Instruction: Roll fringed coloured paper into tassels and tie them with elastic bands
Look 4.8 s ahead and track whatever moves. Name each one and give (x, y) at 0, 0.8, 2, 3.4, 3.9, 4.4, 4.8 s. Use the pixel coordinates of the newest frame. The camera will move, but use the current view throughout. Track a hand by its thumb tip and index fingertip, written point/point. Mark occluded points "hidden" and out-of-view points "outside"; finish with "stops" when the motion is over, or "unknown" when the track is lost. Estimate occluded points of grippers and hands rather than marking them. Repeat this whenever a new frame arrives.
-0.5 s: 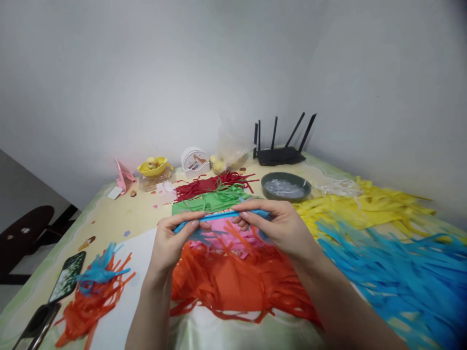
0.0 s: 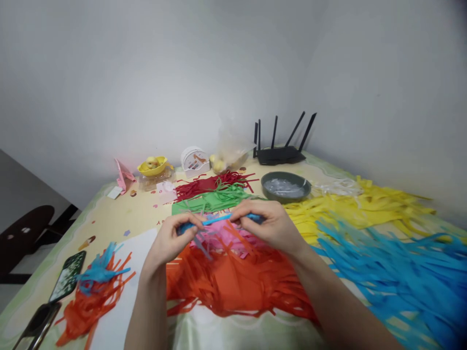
blue fringed paper tassel: (219, 220) (221, 222) (197, 236) (206, 236) (206, 236) (210, 236) (202, 229)
left hand: (201, 226)/(206, 230) (212, 221)/(223, 218) (187, 203)/(190, 202) (212, 213)/(211, 216) (210, 212)/(209, 215) (209, 212)/(210, 214) (211, 218)/(212, 221)
right hand: (241, 218)/(231, 222) (222, 222)/(223, 234) (268, 185)/(269, 182) (269, 190)/(270, 186) (265, 185)/(266, 181) (224, 206)/(223, 204) (214, 215)/(214, 215)

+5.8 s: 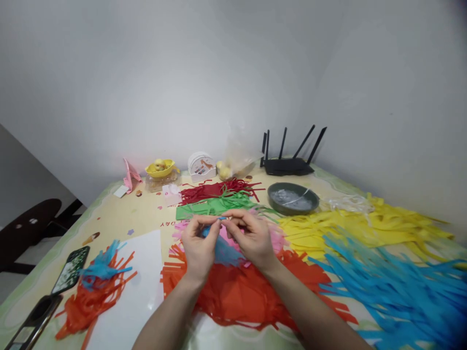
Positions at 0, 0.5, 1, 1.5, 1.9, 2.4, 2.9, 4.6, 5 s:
blue fringed paper tassel: (223, 247) (221, 244) (220, 246) (195, 227) (107, 259) (104, 256) stops
dark red fringed paper tassel: (215, 191) (215, 191) (215, 191) (215, 191) (215, 191) (215, 191) (215, 186) (216, 180) (199, 172)
left hand: (220, 221)/(218, 222) (223, 223)/(219, 222) (229, 225)/(227, 225) (178, 207)/(180, 204) (122, 266)/(127, 264) (219, 199)/(216, 195) (215, 197)/(212, 193) (211, 177)/(212, 176) (184, 165)/(181, 165)
right hand: (223, 221)/(221, 217) (223, 221)/(221, 220) (230, 219)/(226, 223) (246, 208)/(239, 196) (249, 193)/(245, 191) (217, 196)/(218, 191) (222, 194)/(223, 190) (211, 195)/(210, 189) unknown

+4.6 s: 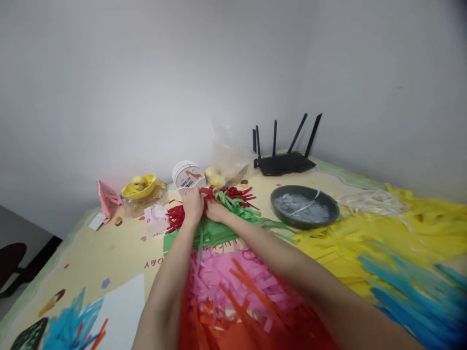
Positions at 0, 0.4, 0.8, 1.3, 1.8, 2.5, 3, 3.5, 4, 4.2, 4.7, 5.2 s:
dark red fringed paper tassel: (205, 197) (183, 190) (89, 185) (167, 305) outside outside outside (236, 337) outside outside outside outside
left hand: (199, 194)/(200, 192) (164, 184)/(161, 184) (67, 185)/(67, 177) (165, 279)/(172, 272) (178, 309)/(195, 287) (165, 335)/outside outside (199, 321)/(199, 276) (203, 314)/(198, 316) (183, 314)/(192, 299) (174, 328)/(175, 341) (195, 311)/(199, 309)

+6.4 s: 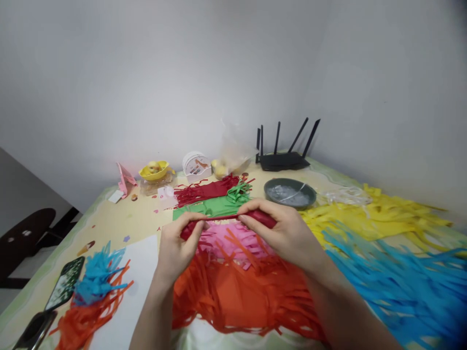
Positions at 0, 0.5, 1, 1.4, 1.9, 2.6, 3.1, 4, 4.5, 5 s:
dark red fringed paper tassel: (221, 218) (220, 217) (222, 235) (220, 223) (213, 224) (205, 233) (208, 232) (208, 230) (207, 233) (210, 238)
left hand: (203, 224)/(206, 219) (199, 221)/(200, 223) (215, 235)/(222, 235) (211, 226)/(222, 224) (212, 218)/(218, 216) (188, 204)/(189, 202) (205, 208)/(204, 206) (216, 222)/(219, 223) (218, 226)/(221, 228) (214, 224)/(218, 225)
right hand: (241, 215)/(238, 216) (239, 219)/(233, 221) (238, 236)/(226, 244) (231, 217)/(225, 227) (221, 222)/(216, 222) (266, 180)/(269, 178) (265, 180)/(265, 179) (221, 219)/(223, 217) (222, 223)/(223, 222) (219, 220)/(222, 220)

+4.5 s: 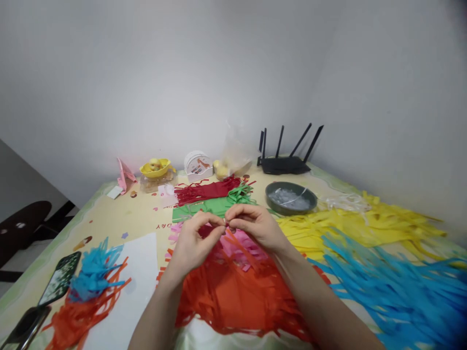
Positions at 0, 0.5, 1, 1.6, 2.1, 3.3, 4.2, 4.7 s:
dark red fringed paper tassel: (210, 232) (213, 238) (219, 248) (223, 249) (225, 247) (137, 207) (120, 248) (120, 248)
dark red fringed paper sheet: (210, 190) (210, 190) (210, 190) (210, 190) (210, 190) (210, 190) (210, 190) (218, 183)
left hand: (223, 226)/(226, 228) (218, 224)/(223, 225) (222, 220)/(224, 223) (224, 220)/(225, 220) (231, 223)/(227, 220) (128, 213)/(130, 211) (217, 196)/(214, 192) (216, 191)/(214, 189)
right hand: (228, 223)/(228, 222) (224, 220)/(227, 220) (225, 215)/(227, 220) (225, 213)/(229, 218) (230, 210)/(233, 219) (273, 189)/(266, 187) (220, 196)/(221, 191) (221, 192)/(221, 187)

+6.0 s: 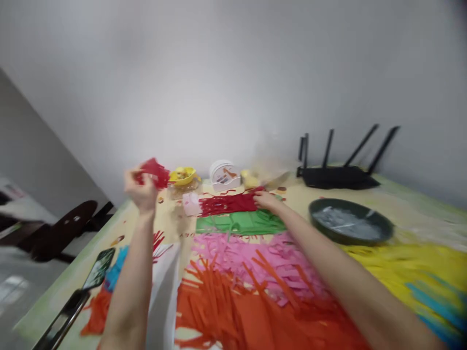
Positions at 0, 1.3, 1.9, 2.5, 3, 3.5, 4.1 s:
dark red fringed paper sheet: (153, 174) (258, 260) (158, 284) (224, 266) hidden hidden hidden
left hand: (147, 175)/(152, 172) (214, 241)/(225, 243) (231, 242)/(231, 236) (217, 237)/(225, 239) (225, 237)/(214, 246) (224, 235)/(225, 235) (227, 236)/(224, 236)
right hand: (244, 193)/(244, 191) (273, 232)/(276, 244) unknown

